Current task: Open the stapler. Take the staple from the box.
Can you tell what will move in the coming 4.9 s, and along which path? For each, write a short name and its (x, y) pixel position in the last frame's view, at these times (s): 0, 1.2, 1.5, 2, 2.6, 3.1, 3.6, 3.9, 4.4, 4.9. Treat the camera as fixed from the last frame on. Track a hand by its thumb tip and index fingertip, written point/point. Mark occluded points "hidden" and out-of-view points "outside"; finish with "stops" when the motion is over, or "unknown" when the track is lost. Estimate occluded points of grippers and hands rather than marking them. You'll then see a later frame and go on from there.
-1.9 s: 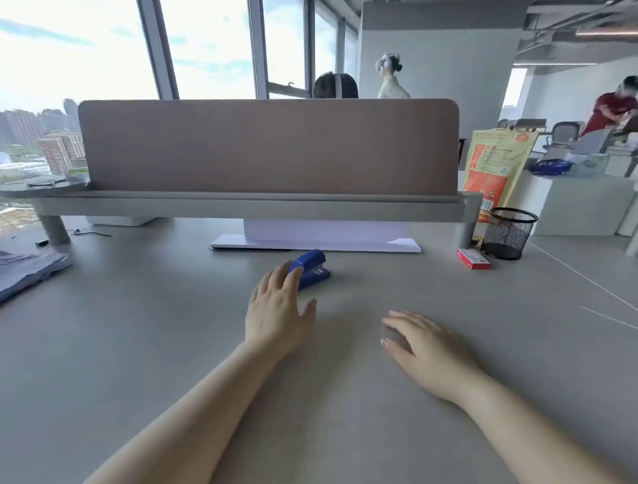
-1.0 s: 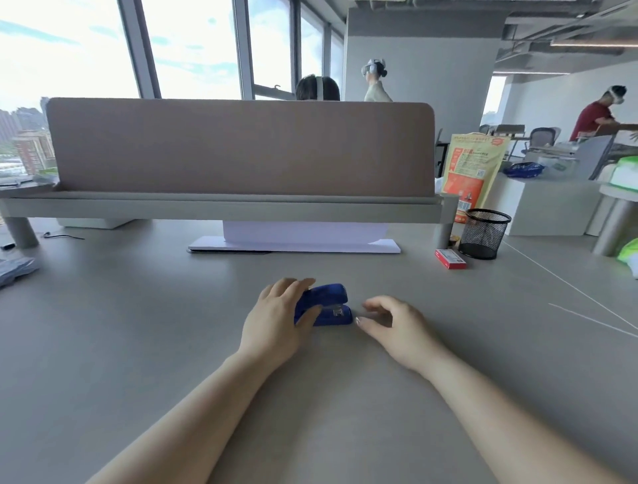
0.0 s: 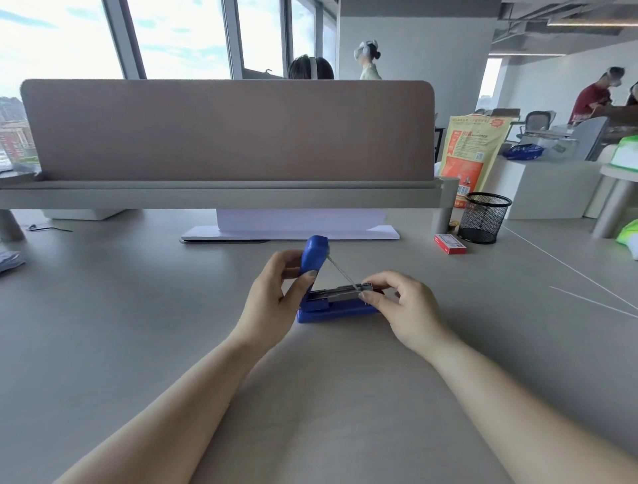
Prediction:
blue stapler: (329, 299) (308, 289) (321, 289) stops
red and white staple box: (451, 244) (451, 244) (451, 244) (452, 241) (464, 273) (484, 301) (466, 306) (464, 308) (463, 315) (459, 309)
left hand: (311, 273)/(315, 258) (272, 286)/(238, 264) (342, 288)/(337, 264) (454, 318)/(444, 287) (455, 318)/(444, 287) (457, 320)/(447, 285) (455, 314)/(444, 283) (452, 310)/(445, 286) (456, 315)/(457, 292) (449, 316)/(452, 287)
right hand: (361, 294)/(359, 289) (377, 306)/(385, 279) (422, 291)/(427, 274) (450, 267)/(458, 241) (469, 296)/(465, 275) (496, 314)/(499, 300) (481, 320)/(483, 293) (481, 323)/(481, 296) (482, 332)/(481, 300) (490, 321)/(488, 296)

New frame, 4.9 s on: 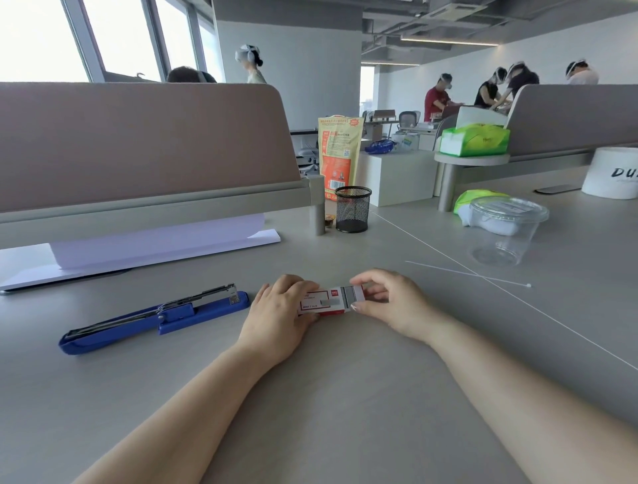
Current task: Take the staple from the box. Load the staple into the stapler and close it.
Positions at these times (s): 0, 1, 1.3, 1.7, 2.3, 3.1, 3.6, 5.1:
silver strip of staples: hidden hidden hidden (353, 288) (365, 292) (351, 301) (352, 290) (216, 292)
left hand: (317, 310)/(317, 281) (316, 313)/(316, 283) (317, 311)/(316, 282) (317, 310)/(315, 281) (314, 308)/(313, 281) (321, 308)/(318, 282) (326, 310)/(318, 278) (159, 323)/(155, 307)
right hand: (352, 305)/(349, 283) (356, 297)/(347, 288) (355, 295)/(350, 287) (354, 286)/(356, 283) (366, 277)/(360, 272) (353, 287)/(343, 281) (356, 279)/(347, 274) (223, 294)/(219, 285)

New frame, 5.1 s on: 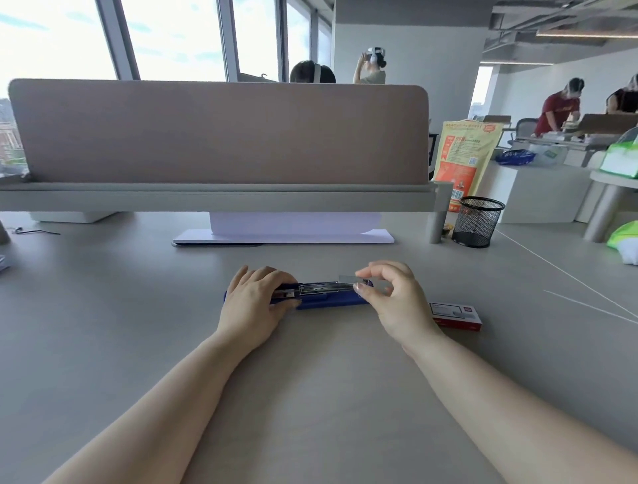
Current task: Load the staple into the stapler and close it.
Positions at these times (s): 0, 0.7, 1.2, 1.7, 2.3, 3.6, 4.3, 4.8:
blue stapler: (309, 294) (306, 295) (306, 295) (302, 295) (301, 294) (325, 294) (330, 293) (336, 291)
red and white staple box: (455, 316) (455, 316) (455, 316) (455, 316) (455, 316) (455, 316) (455, 316) (441, 311)
left hand: (297, 296)/(294, 281) (294, 295)/(294, 280) (293, 295)/(294, 279) (288, 292)/(289, 276) (263, 270)/(219, 248) (304, 300)/(308, 270) (318, 305)/(314, 267) (337, 315)/(320, 271)
right hand: (356, 284)/(354, 274) (352, 292)/(350, 282) (356, 291)/(354, 282) (358, 301)/(358, 280) (355, 305)/(366, 274) (351, 301)/(345, 268) (360, 297)/(356, 265) (448, 326)/(442, 308)

